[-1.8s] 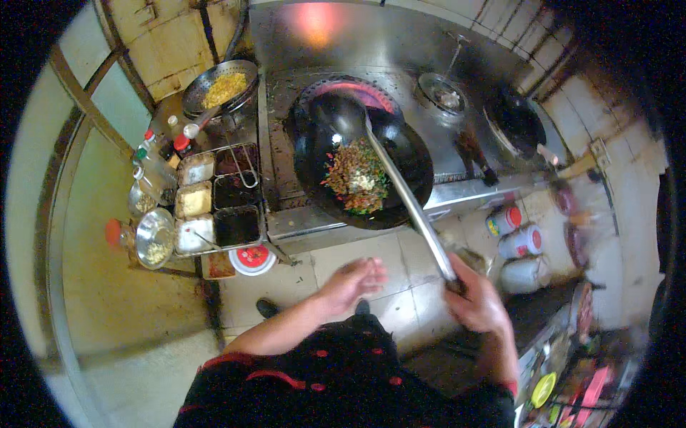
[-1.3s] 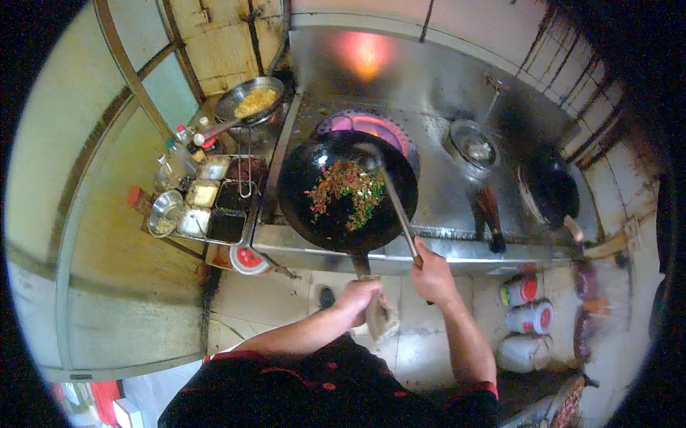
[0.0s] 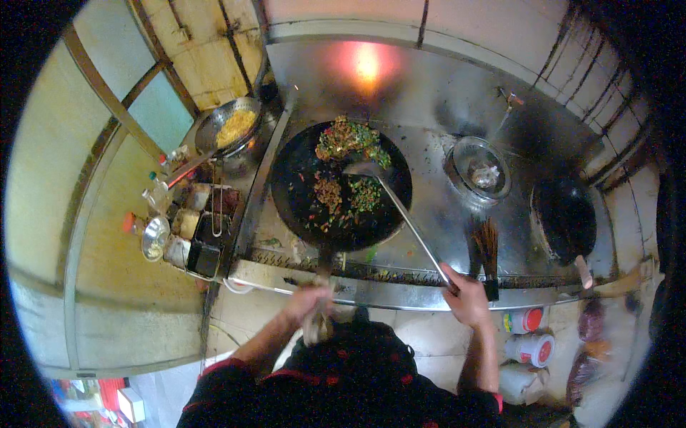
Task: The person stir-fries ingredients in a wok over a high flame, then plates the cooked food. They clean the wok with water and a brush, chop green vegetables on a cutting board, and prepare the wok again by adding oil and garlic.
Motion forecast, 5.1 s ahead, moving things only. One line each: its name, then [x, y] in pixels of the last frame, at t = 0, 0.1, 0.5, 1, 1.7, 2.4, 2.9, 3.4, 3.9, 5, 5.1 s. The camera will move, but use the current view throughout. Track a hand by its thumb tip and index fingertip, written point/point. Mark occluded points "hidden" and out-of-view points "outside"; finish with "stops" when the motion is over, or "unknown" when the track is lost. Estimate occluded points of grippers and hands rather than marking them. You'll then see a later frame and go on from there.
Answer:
black wok: [341, 186] [343, 179] [342, 167] [342, 167] [342, 167] [342, 167] [344, 167] [342, 176] stops
long steel ladle: [397, 205] [410, 229] [376, 176] [295, 127] [239, 141] [343, 201] [358, 205] [380, 208] [370, 207] [371, 232] [366, 202]
perforated steel skimmer: [228, 127] [228, 127] [228, 127] [223, 126] [196, 108] [231, 128] stops
mesh oil strainer with wire handle: [218, 205] [218, 205] [218, 205] [204, 188] [175, 176] [208, 189] [200, 213] stops
grey cloth rag: [317, 323] [315, 292] [324, 265] [324, 265] [324, 265] [324, 265] [333, 275] [323, 296] [300, 312] [305, 285] [304, 305]
yellow scrambled eggs: [236, 127] [236, 127] [236, 127] [230, 127] [202, 111] [237, 130] stops
minced meat and chopped peppers: [349, 160] [345, 177] [332, 179] [332, 179] [332, 179] [332, 179] [339, 180] [339, 197] [340, 159] [340, 187] [339, 163]
left hand: [331, 288]/[333, 290] [329, 261]/[331, 267] [267, 221]/[244, 206] [215, 212]/[208, 209] [192, 208]/[184, 205] [222, 219]/[212, 211] [346, 250]/[354, 255] [334, 271]/[336, 277] [317, 286]/[321, 292] [315, 262]/[319, 268] [320, 285]/[324, 289]
right hand: [446, 292]/[444, 263] [460, 303]/[455, 276] [401, 238]/[401, 216] [315, 178]/[323, 154] [248, 158]/[260, 149] [368, 268]/[376, 245] [368, 259]/[373, 238] [411, 278]/[404, 249] [396, 280]/[394, 251] [410, 295]/[408, 265] [404, 276]/[403, 248]

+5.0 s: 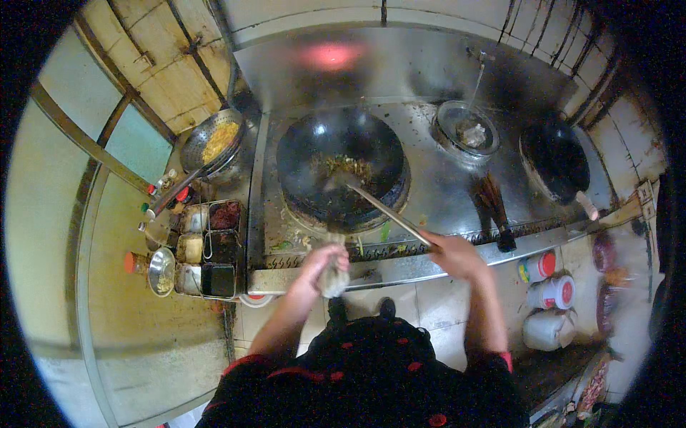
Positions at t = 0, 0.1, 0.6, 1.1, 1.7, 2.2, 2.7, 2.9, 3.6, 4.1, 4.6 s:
long steel ladle: [384, 209] [372, 181] [393, 176] [385, 212] [383, 186] [390, 188] [386, 171] [351, 199] [364, 202] [344, 159] [375, 156]
perforated steel skimmer: [213, 142] [213, 142] [213, 142] [213, 142] [213, 142] [213, 142] [213, 142] [214, 141] [195, 131] [297, 137] [309, 126]
grey cloth rag: [333, 276] [335, 298] [333, 290] [336, 267] [330, 306] [325, 311] [334, 254] stops
yellow scrambled eggs: [220, 141] [220, 141] [220, 141] [220, 141] [220, 141] [220, 141] [220, 141] [220, 141] [196, 134] [292, 140] [340, 152]
minced meat and chopped peppers: [343, 171] [336, 149] [333, 168] [336, 185] [337, 147] [334, 148] [337, 165] [330, 170] [319, 168] [356, 183] [356, 183]
left hand: [335, 252]/[340, 257] [344, 274]/[349, 278] [338, 264]/[341, 269] [339, 240]/[341, 246] [341, 280]/[344, 285] [337, 285]/[340, 289] [279, 210]/[267, 202] [181, 189]/[164, 188] [195, 209]/[198, 208] [297, 256]/[290, 250] [296, 241]/[286, 234]
right hand: [437, 260]/[428, 232] [426, 243]/[419, 217] [420, 245]/[422, 226] [429, 260]/[421, 237] [425, 256]/[419, 227] [445, 260]/[440, 234] [396, 225]/[400, 210] [386, 249]/[387, 232] [389, 260]/[392, 244] [389, 227]/[385, 203] [401, 228]/[401, 205]

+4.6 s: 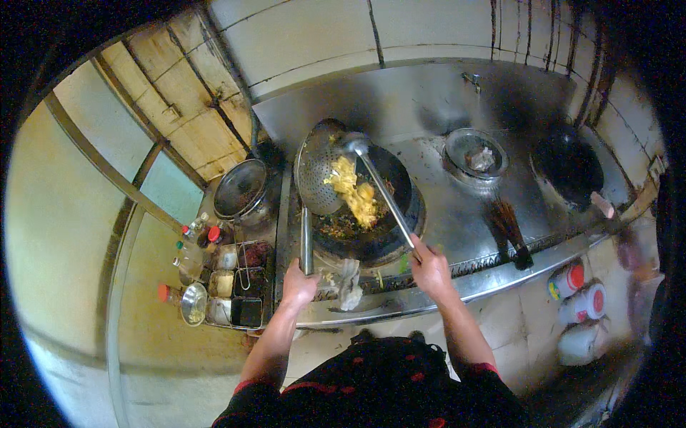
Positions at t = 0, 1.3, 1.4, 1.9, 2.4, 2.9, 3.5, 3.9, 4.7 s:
black wok: [375, 198] [371, 197] [373, 195] [363, 217] [365, 209] [365, 205] [363, 193] [362, 195] [368, 200]
long steel ladle: [383, 193] [385, 218] [370, 223] [410, 259] [406, 234] [391, 217] [390, 233] [387, 233] [389, 240]
perforated steel skimmer: [325, 171] [233, 190] stops
grey cloth rag: [349, 285] [353, 286] [354, 290] [338, 348] [337, 332] [338, 337] [346, 314] [339, 323] [342, 319]
yellow scrambled eggs: [354, 193] [354, 210] [354, 206] [356, 207] [352, 219] [356, 215] [359, 203] [352, 188] [350, 228]
minced meat and chopped peppers: [345, 223] [345, 223] [345, 223] [332, 191] [325, 224] [320, 248] [335, 206] hidden hidden
left hand: [317, 275]/[308, 270] [351, 270]/[365, 278] [368, 269]/[371, 275] [347, 309]/[353, 313] [348, 308]/[352, 313] [351, 307]/[354, 312] [357, 286]/[359, 292] [350, 295]/[355, 300] [355, 292]/[357, 297]
right hand: [413, 258]/[411, 236] [400, 259]/[399, 258] [397, 257]/[396, 253] [455, 303]/[446, 277] [436, 296]/[436, 279] [410, 271]/[412, 255] [429, 283]/[424, 261] [426, 283]/[420, 262] [418, 279]/[420, 265]

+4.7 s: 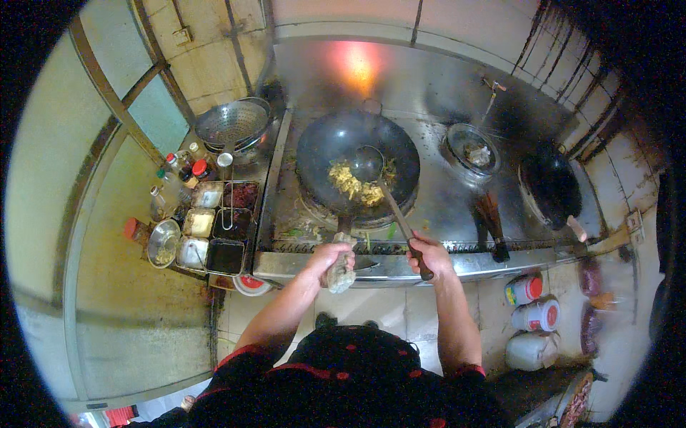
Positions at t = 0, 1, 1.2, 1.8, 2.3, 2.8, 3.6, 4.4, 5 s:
long steel ladle: [391, 203] [411, 197] [410, 217] [396, 197] [397, 197] [403, 196] [384, 196] [403, 204] [402, 196]
grey cloth rag: [340, 273] [331, 283] [324, 257] [338, 285] [332, 303] [333, 307] [336, 272] [343, 262] [322, 291]
yellow scrambled eggs: [354, 184] [382, 148] [376, 162] [372, 168] [371, 158] [362, 179] [359, 182] [373, 174] [362, 150]
left hand: [347, 249]/[348, 254] [342, 255]/[345, 261] [337, 238]/[341, 245] [345, 263]/[348, 269] [343, 275]/[345, 282] [344, 280]/[344, 284] [345, 249]/[347, 255] [350, 237]/[352, 242] [335, 269]/[338, 272]
right hand: [415, 246]/[415, 233] [441, 256]/[435, 231] [448, 268]/[438, 245] [426, 249]/[421, 227] [436, 261]/[431, 239] [430, 255]/[431, 236] [398, 228]/[399, 210] [437, 249]/[428, 226] [431, 262]/[430, 237]

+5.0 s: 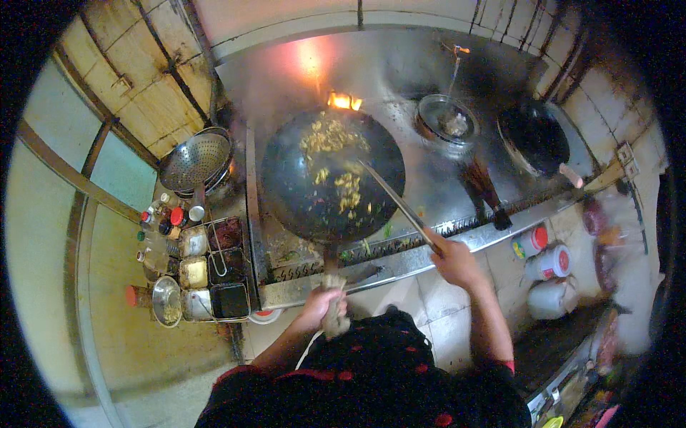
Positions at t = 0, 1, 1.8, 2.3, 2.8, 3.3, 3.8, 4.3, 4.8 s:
long steel ladle: [390, 195] [375, 194] [396, 186] [402, 198] [414, 217] [400, 183] [436, 210] [369, 197] [382, 190]
grey cloth rag: [334, 310] [340, 257] [342, 294] [330, 318] [335, 316] [338, 308] [341, 307] [336, 302] [338, 297]
yellow scrambled eggs: [336, 158] [341, 177] [352, 153] [337, 162] [339, 144] [334, 168] [328, 192] [318, 181] [339, 175]
left hand: [341, 285]/[345, 287] [322, 249]/[340, 248] [344, 263]/[347, 267] [335, 282]/[342, 287] [339, 279]/[345, 286] [341, 280]/[344, 283] [343, 274]/[347, 276] [340, 269]/[344, 272] [341, 267]/[346, 271]
right hand: [436, 256]/[429, 230] [404, 227]/[402, 215] [444, 240]/[433, 216] [445, 254]/[437, 229] [460, 265]/[449, 238] [451, 254]/[448, 230] [501, 257]/[489, 233] [392, 230]/[391, 213] [428, 244]/[418, 219]

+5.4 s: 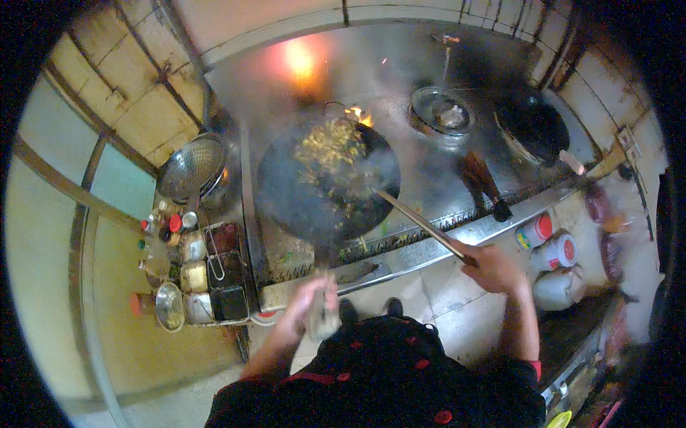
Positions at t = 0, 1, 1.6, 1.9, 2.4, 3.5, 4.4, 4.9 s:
black wok: [328, 180] [327, 179] [326, 172] [328, 175] [328, 170] [326, 176] [325, 165] [329, 167]
long steel ladle: [409, 214] [385, 191] [373, 192] [392, 198] [375, 195] [395, 180] [376, 158] [380, 205]
grey cloth rag: [323, 314] [335, 307] [334, 299] [336, 266] [336, 289] [331, 307] [344, 254] [339, 273]
yellow scrambled eggs: [331, 150] [328, 187] [335, 194] [347, 182] [333, 173] [334, 168] [320, 161] [338, 189]
left hand: [325, 279]/[333, 283] [335, 281]/[339, 285] [336, 268]/[340, 269] [336, 241]/[341, 242] [332, 262]/[337, 263] [333, 272]/[339, 275] [325, 251]/[350, 255] [337, 238]/[341, 243]
right hand: [460, 263]/[449, 237] [437, 255]/[432, 238] [401, 228]/[399, 206] [436, 233]/[424, 211] [424, 240]/[410, 215] [451, 246]/[449, 225] [404, 202]/[400, 187] [424, 238]/[415, 218]

